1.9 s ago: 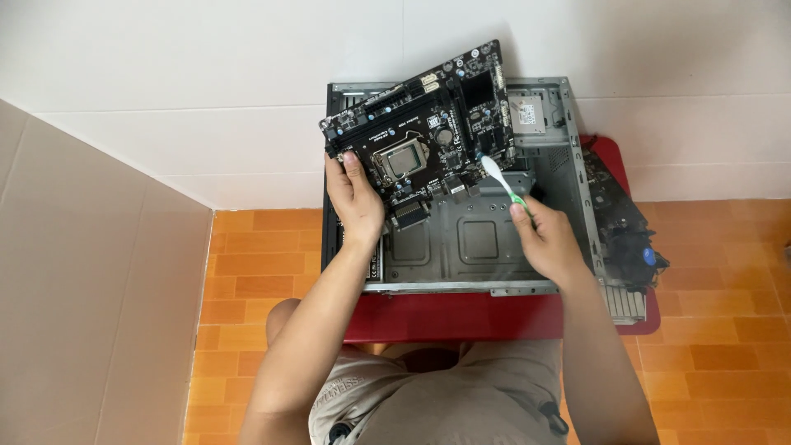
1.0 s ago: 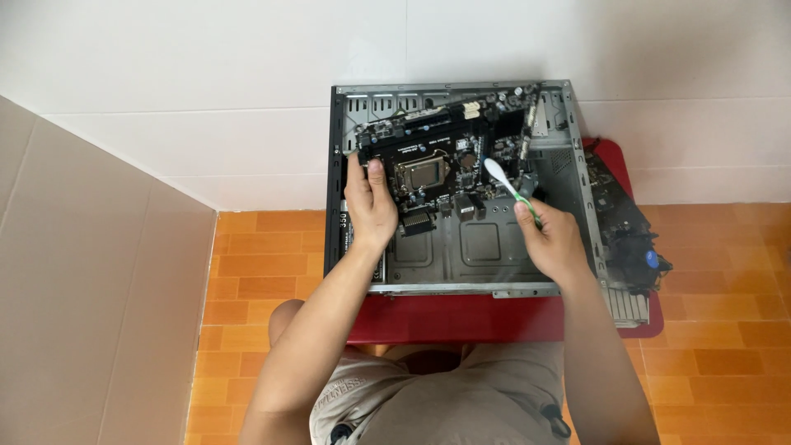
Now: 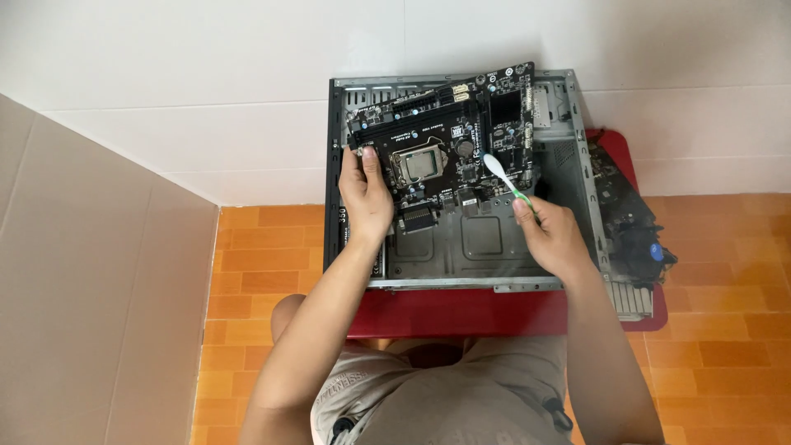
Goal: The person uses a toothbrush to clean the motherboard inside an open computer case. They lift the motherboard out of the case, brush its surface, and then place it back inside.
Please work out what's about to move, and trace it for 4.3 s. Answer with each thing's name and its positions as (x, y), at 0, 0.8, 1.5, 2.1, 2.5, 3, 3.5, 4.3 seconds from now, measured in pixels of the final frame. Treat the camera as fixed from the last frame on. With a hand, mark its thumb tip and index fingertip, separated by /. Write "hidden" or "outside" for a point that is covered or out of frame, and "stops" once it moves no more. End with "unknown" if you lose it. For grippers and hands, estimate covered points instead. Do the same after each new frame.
black motherboard: (445, 145) (444, 146) (467, 169) (443, 144) (440, 143) (443, 147) (444, 149) (439, 144)
green and white toothbrush: (513, 189) (509, 190) (534, 182) (519, 186) (539, 176) (529, 179) (542, 175) (541, 177)
square silver CPU chip: (420, 164) (419, 163) (439, 179) (418, 164) stops
left hand: (364, 152)/(379, 162) (364, 152)/(374, 156) (389, 155)/(396, 156) (360, 153)/(372, 156) (358, 154)/(370, 159) (363, 153)/(374, 158) (362, 153)/(373, 158) (357, 153)/(367, 156)
right hand: (515, 202)/(518, 229) (513, 204)/(517, 232) (535, 190)/(528, 220) (521, 198)/(519, 225) (539, 190)/(531, 219) stops

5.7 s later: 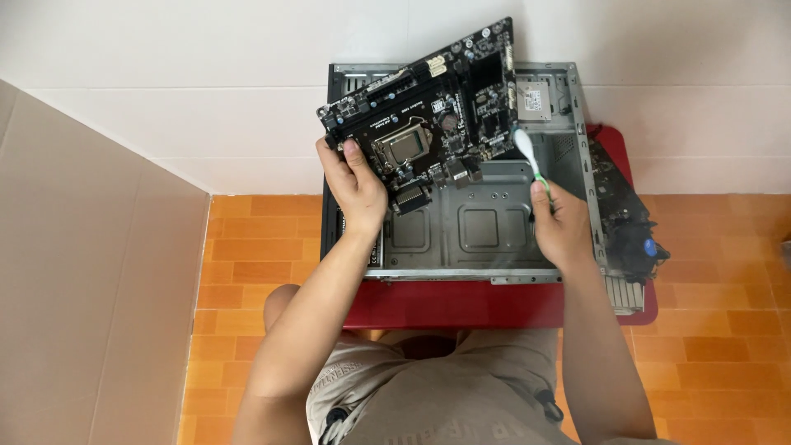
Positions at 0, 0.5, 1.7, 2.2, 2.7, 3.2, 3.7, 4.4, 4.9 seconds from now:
black motherboard: (426, 121) (463, 160) (462, 193) (461, 203) (460, 216) (461, 215) (454, 213) (457, 219) (457, 222)
green and white toothbrush: (536, 173) (574, 159) (543, 166) (536, 175) (528, 189) (525, 180) (512, 183) (511, 172) (478, 168)
square silver CPU chip: (404, 147) (437, 170) (441, 197) (440, 206) (443, 221) (445, 217) (438, 213) (442, 219) (442, 219)
left hand: (344, 143)/(354, 146) (390, 143)/(396, 143) (407, 154)/(394, 142) (405, 166)/(391, 155) (398, 186)/(392, 184) (415, 182)/(403, 192) (405, 186)/(399, 181) (423, 187)/(419, 187) (438, 195)/(436, 195)
right hand: (540, 184)/(534, 216) (536, 185)/(552, 201) (530, 202)/(539, 208) (526, 214)/(532, 215) (525, 227)/(531, 227) (522, 223)/(541, 211) (509, 220)/(519, 232) (501, 205)/(520, 201) (450, 217)/(496, 173)

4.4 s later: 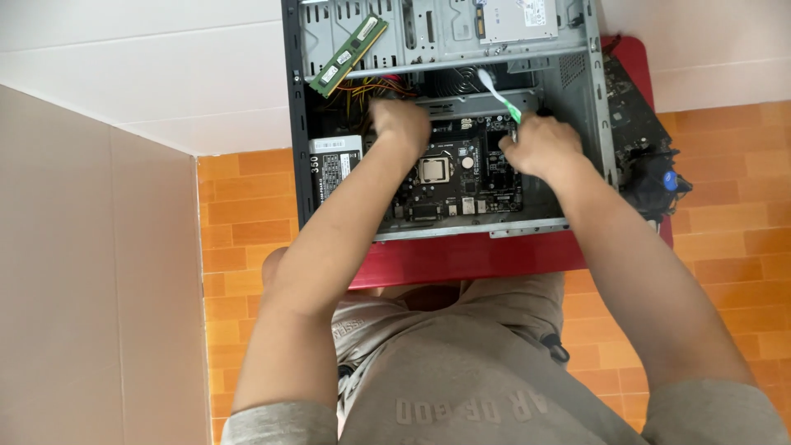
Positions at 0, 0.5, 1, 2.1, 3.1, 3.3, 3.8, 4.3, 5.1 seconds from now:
green and white toothbrush: (510, 108) (470, 107) (469, 111) (471, 104) (488, 114) stops
left hand: (411, 133)/(407, 134) (429, 142)/(426, 141) (440, 138)/(436, 138) (438, 178)/(442, 163) (426, 165)/(435, 150) (426, 165)/(435, 155) (424, 167)/(430, 162) (423, 166)/(431, 161) (428, 174)/(431, 170)
right hand: (499, 149)/(522, 141) (441, 169)/(492, 111) (447, 185)/(493, 128) (445, 170)/(499, 119) (469, 160)/(511, 136) (472, 153)/(511, 135) (473, 152)/(510, 136) (474, 151)/(510, 136) (478, 147)/(511, 136)

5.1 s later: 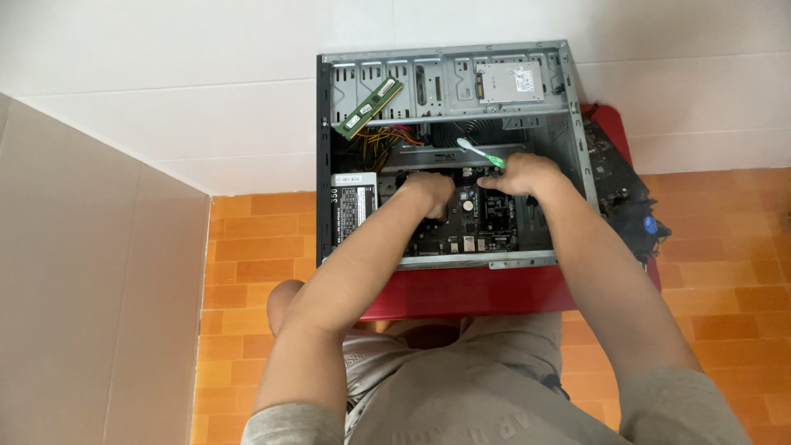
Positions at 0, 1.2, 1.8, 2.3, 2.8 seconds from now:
square silver CPU chip: (436, 213) (469, 169) (481, 174) (444, 129) (448, 131)
left hand: (434, 209)/(436, 207) (474, 181)/(474, 167) (483, 190)/(486, 160) (453, 147)/(446, 109) (458, 146)/(450, 115)
right hand: (479, 184)/(508, 178) (482, 178)/(502, 198) (489, 174)/(507, 197) (490, 173)/(498, 198) (501, 165)/(509, 194)

